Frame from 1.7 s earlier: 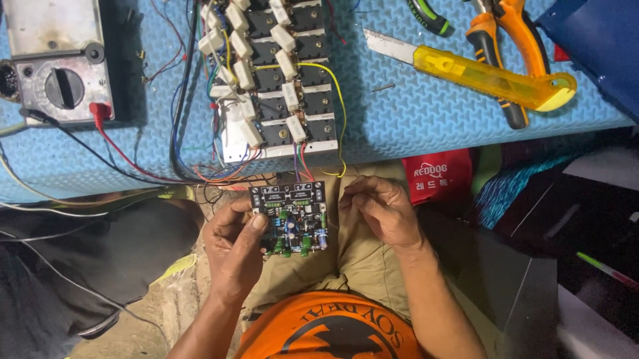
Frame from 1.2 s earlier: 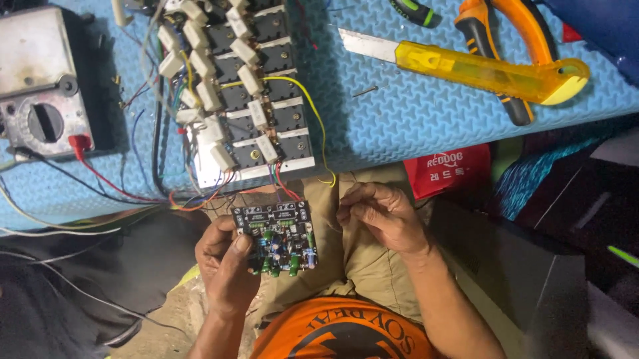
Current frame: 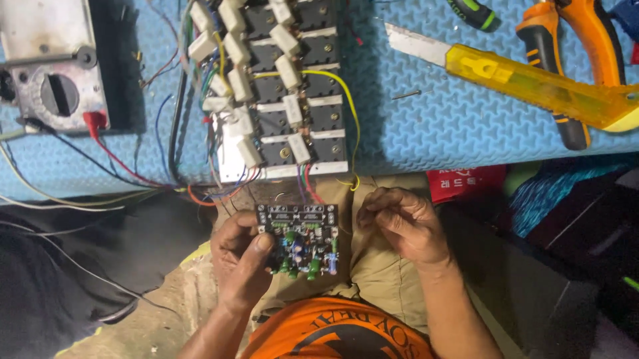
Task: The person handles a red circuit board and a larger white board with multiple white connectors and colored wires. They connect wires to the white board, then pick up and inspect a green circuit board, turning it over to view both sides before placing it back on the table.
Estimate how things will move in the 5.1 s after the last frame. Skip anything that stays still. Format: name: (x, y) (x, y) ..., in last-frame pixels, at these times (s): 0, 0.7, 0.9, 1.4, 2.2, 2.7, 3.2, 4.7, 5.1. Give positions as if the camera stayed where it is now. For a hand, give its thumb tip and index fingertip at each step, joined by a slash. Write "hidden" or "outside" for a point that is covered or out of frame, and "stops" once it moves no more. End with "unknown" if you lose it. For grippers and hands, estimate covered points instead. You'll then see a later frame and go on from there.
small circuit board with black front and red back: (299, 239) (312, 229) (314, 231) (325, 233) (319, 244) (319, 244) (324, 238) stops
left hand: (266, 241)/(268, 226) (270, 244)/(272, 226) (272, 244)/(276, 229) (279, 252)/(284, 233) (278, 261)/(283, 242) (276, 261)/(281, 243) (279, 253)/(284, 236) (277, 260)/(280, 242) (281, 258)/(284, 240)
right hand: (381, 219)/(375, 209) (376, 222)/(370, 211) (360, 227)/(358, 217) (366, 232)/(353, 209) (366, 241)/(357, 215) (377, 247)/(365, 215) (371, 244)/(372, 232) (377, 228)/(376, 208) (377, 232)/(377, 211)

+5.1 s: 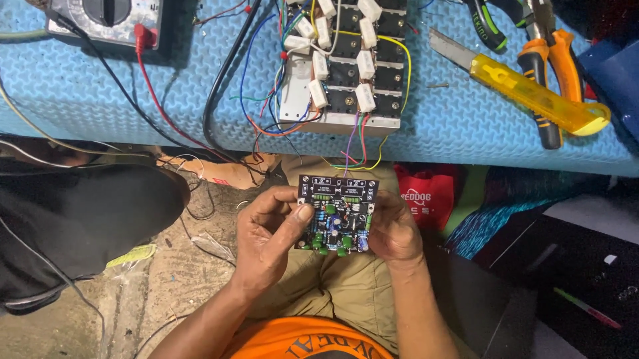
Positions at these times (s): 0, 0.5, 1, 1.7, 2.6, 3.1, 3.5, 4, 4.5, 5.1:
small circuit board with black front and red back: (335, 212) (335, 212) (336, 207) (336, 205) (338, 202) (336, 201) (337, 200) (343, 193) (343, 184) (345, 182)
left hand: (310, 213)/(312, 200) (309, 208)/(311, 195) (308, 205)/(310, 191) (308, 204)/(309, 190) (306, 201)/(308, 188) (302, 201)/(306, 187) (302, 198)/(307, 183) (312, 192)/(318, 176) (316, 184)/(318, 169) (314, 176)/(314, 163)
right hand: (373, 221)/(377, 202) (375, 219)/(377, 208) (379, 213)/(376, 205) (386, 211)/(379, 205) (393, 205)/(386, 202) (403, 192)/(381, 178) (392, 170)/(382, 163) (360, 185)/(363, 162) (349, 187)/(354, 163) (352, 204)/(361, 180)

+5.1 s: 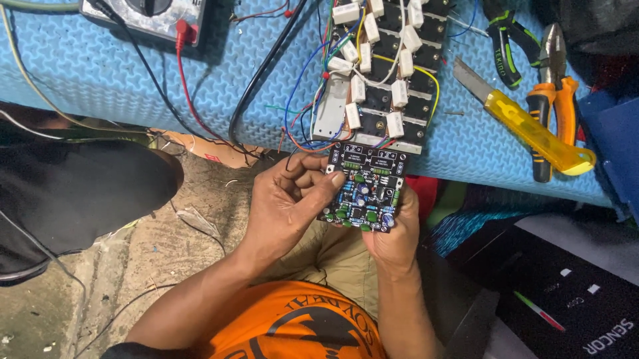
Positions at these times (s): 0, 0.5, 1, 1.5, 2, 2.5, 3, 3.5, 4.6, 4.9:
small circuit board with black front and red back: (362, 186) (363, 187) (385, 202) (387, 194) (369, 186) (373, 190) (376, 191) (373, 188) stops
left hand: (339, 181)/(338, 167) (341, 180)/(337, 165) (349, 204)/(351, 177) (358, 229)/(369, 186) (330, 188)/(350, 165) (336, 189)/(350, 166) (339, 188)/(354, 164) (337, 179)/(355, 160) stops
right hand: (364, 205)/(375, 185) (362, 211)/(373, 183) (387, 248)/(391, 216) (372, 224)/(389, 197) (345, 224)/(348, 203) (346, 229)/(360, 199) (348, 230)/(361, 201) (345, 223)/(358, 197) stops

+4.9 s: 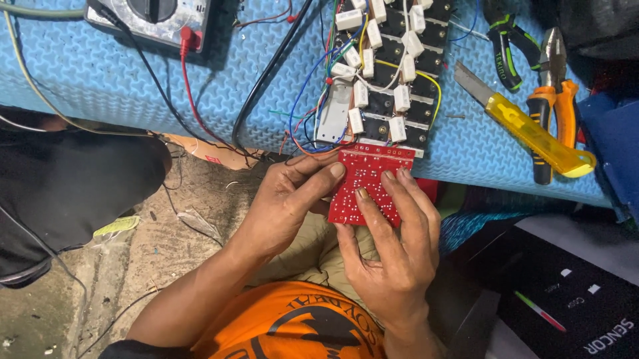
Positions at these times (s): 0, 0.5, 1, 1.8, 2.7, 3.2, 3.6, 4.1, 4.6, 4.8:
small circuit board with black front and red back: (371, 185) (371, 185) (369, 186) outside (541, 111) (518, 85) (513, 88) (518, 87) (513, 82) (517, 82)
white wire: (403, 56) (403, 56) (403, 56) (403, 56) (403, 56) (399, 40) (413, 40) (496, 15) (462, 59) (475, 69)
left hand: (335, 174)/(354, 159) (334, 174)/(352, 158) (331, 182)/(346, 169) unknown
right hand: (342, 220)/(357, 194) (341, 219)/(355, 193) (343, 225)/(359, 197) outside (544, 140)/(566, 88) (523, 105)/(545, 60) (518, 106)/(545, 64) (523, 108)/(544, 61) (521, 100)/(540, 61) (519, 102)/(543, 63)

